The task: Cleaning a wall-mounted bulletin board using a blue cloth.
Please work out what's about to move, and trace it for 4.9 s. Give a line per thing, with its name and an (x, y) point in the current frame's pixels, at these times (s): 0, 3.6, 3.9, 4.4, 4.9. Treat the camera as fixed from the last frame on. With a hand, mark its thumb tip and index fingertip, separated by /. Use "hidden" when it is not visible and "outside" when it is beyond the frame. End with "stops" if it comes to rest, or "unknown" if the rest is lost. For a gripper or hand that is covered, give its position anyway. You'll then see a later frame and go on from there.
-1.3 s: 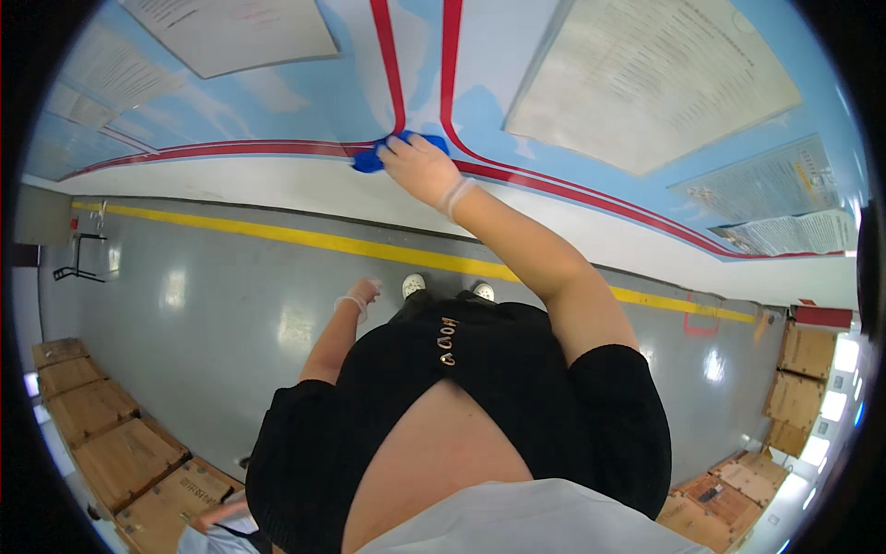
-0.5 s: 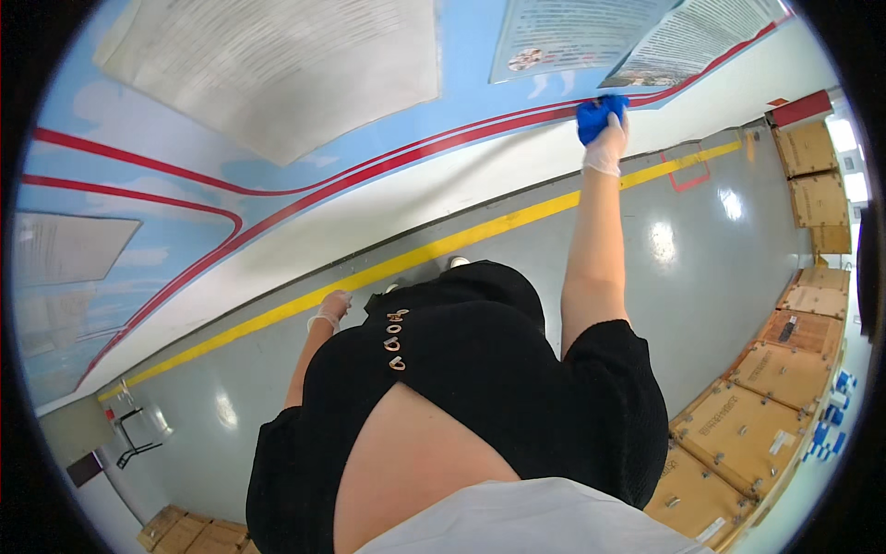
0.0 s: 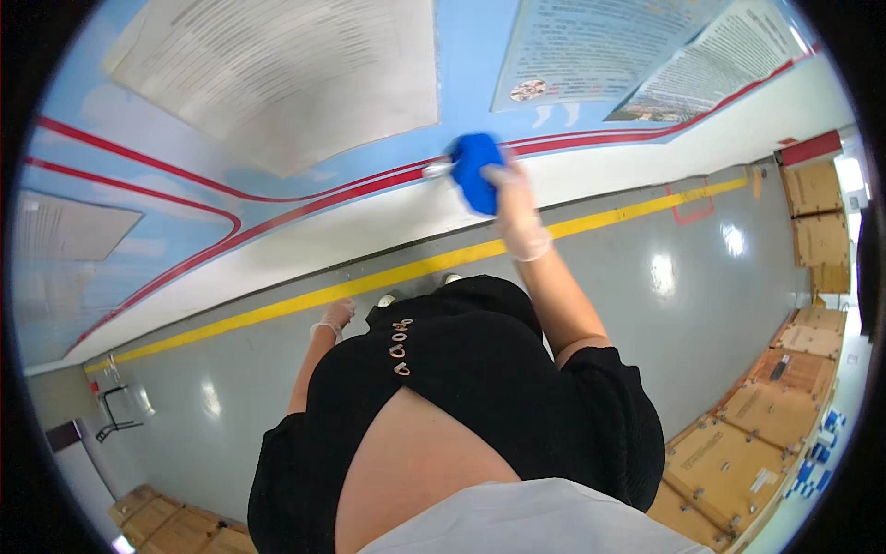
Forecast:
blue cloth: (476, 170) hidden (144, 169) (299, 268) (277, 262)
left hand: (350, 312)/(350, 313) (326, 331)/(327, 331) (322, 328)/(324, 329) (328, 347)/(328, 344) (308, 345)/(310, 344)

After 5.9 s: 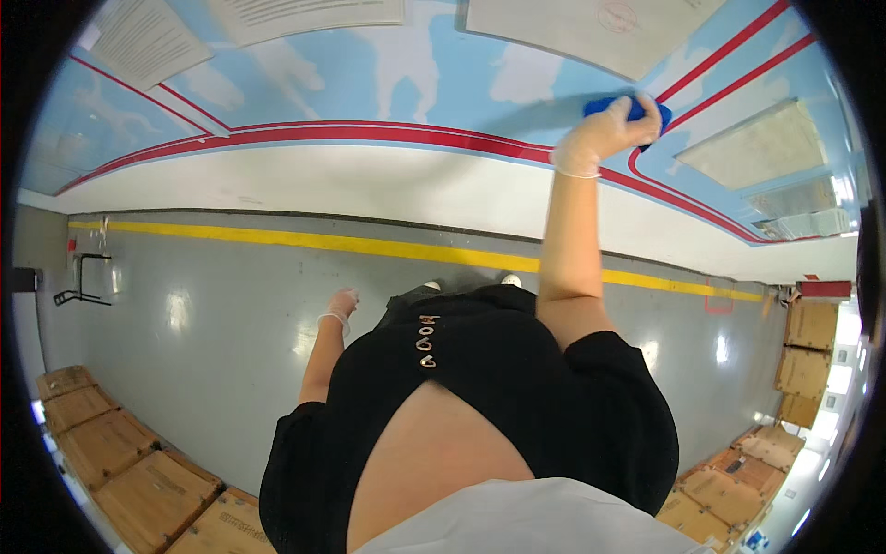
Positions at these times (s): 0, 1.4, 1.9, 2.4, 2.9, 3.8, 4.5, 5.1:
blue cloth: (627, 112) (554, 100) (420, 154) (417, 135) (319, 185) (352, 157) (405, 170) (322, 67)
left hand: (357, 300)/(355, 299) (353, 304)/(354, 304) (356, 301)/(355, 304) (355, 312)/(358, 317) (319, 190)/(312, 178) (350, 153)/(338, 156) (394, 147)/(380, 148) (338, 96)/(353, 89)
right hand: (616, 100)/(634, 95) (533, 128)/(530, 111) (442, 157)/(413, 150) (420, 162)/(409, 160) (374, 210)/(331, 170) (596, 205)/(590, 184) (598, 218)/(589, 205) (539, 207)/(527, 192)

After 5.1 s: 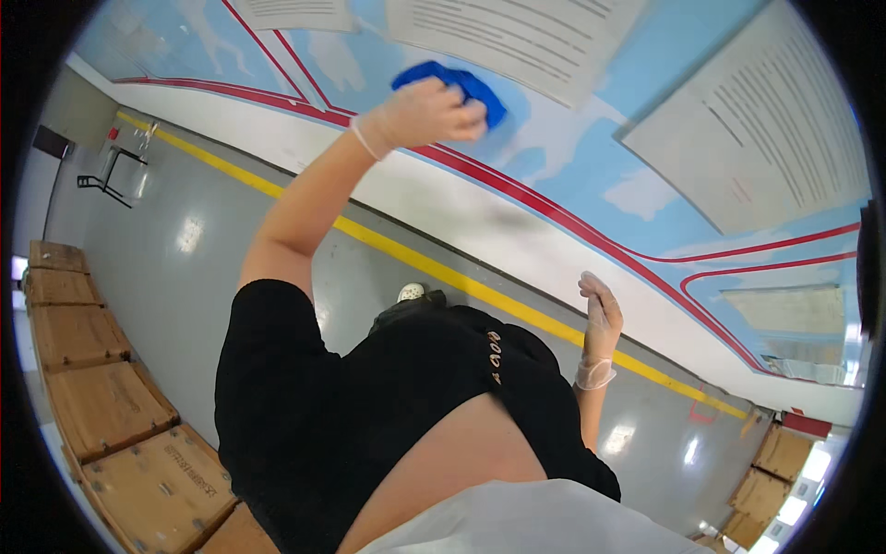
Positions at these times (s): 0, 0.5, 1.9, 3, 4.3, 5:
blue cloth: (454, 89) (271, 42) (317, 86) (304, 150) (506, 119) (224, 53)
left hand: (459, 125)/(476, 126) (274, 55)/(262, 41) (318, 83)/(308, 85) (289, 138)/(295, 132) (470, 113)/(502, 110) (205, 53)/(205, 53)
right hand: (594, 297)/(589, 280) (531, 279)/(525, 261) (518, 302)/(515, 282) (558, 321)/(558, 302) (573, 322)/(571, 302) (525, 268)/(515, 250)

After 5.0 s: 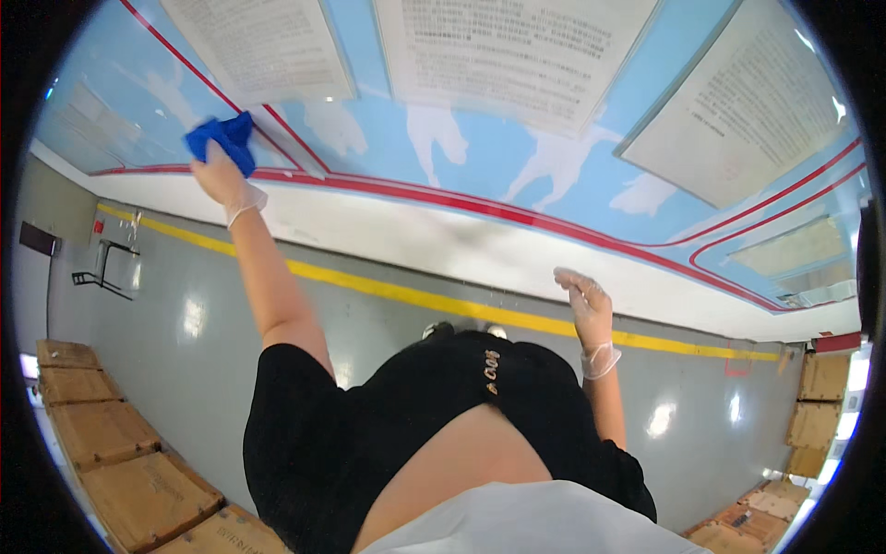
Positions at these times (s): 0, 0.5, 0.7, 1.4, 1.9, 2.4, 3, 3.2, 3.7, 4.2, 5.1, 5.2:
blue cloth: (224, 141) (241, 72) (260, 24) (216, 25) outside (613, 30) (567, 229) (589, 236) hidden outside hidden hidden
right hand: (570, 287)/(558, 274) (573, 290)/(565, 277) (581, 294)/(572, 280) (588, 285)/(579, 271) (612, 300)/(606, 285) (618, 303)/(613, 287) (600, 278)/(616, 244) (589, 256)/(610, 209) unknown

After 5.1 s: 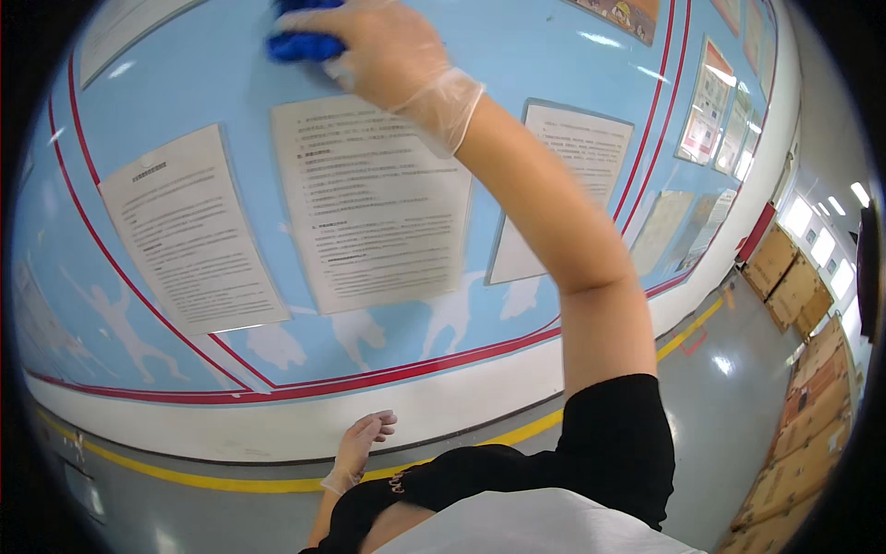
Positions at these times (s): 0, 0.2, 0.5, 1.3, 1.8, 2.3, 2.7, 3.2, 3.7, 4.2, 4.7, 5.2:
blue cloth: (305, 33) (401, 10) (552, 12) (689, 58) (614, 28) (400, 14) outside outside outside hidden hidden hidden
left hand: (374, 420)/(389, 416) (377, 415)/(391, 410) (392, 411)/(404, 406) (409, 400)/(419, 394) (416, 404)/(423, 399) (371, 405)/(381, 400) (336, 413)/(353, 410) (321, 415)/(337, 412) (307, 417)/(324, 415) (297, 407)/(315, 407) (281, 415)/(300, 414) (289, 424)/(305, 419)

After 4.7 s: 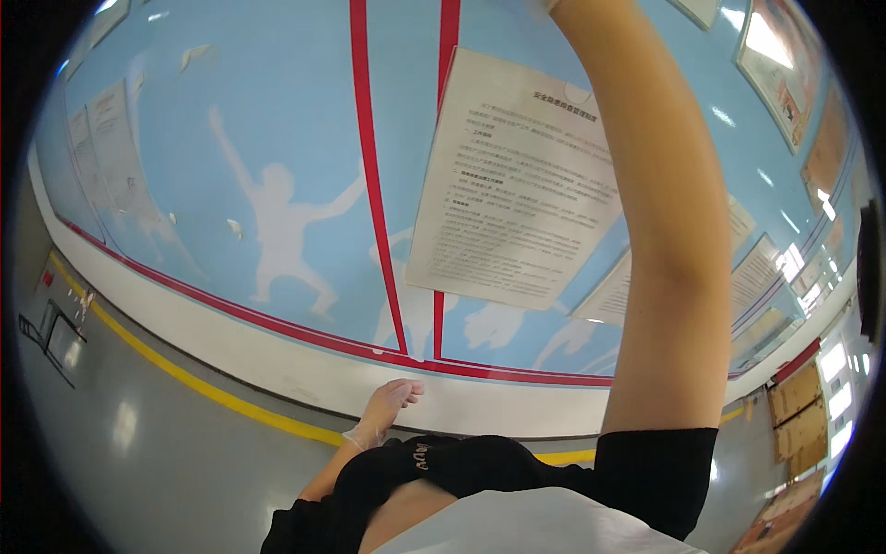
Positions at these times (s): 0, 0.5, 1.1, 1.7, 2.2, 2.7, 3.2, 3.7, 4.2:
blue cloth: (492, 11) (297, 70) (684, 176) (523, 314) (440, 434) (378, 179) (401, 232) (341, 292) (408, 273)
left hand: (406, 387)/(420, 389) (408, 395)/(419, 394) (441, 413)/(450, 413) (449, 441)/(454, 437) (453, 436)/(419, 411) (388, 119)/(364, 82) (398, 265)/(405, 219) (321, 312)/(330, 282) (397, 282)/(416, 262)
right hand: outside (365, 62)/(344, 43) (702, 150)/(702, 124) (509, 344)/(506, 329) (437, 420)/(425, 402) (504, 385)/(496, 356) (464, 405)/(447, 398) (450, 419)/(436, 411) (425, 405)/(412, 397)

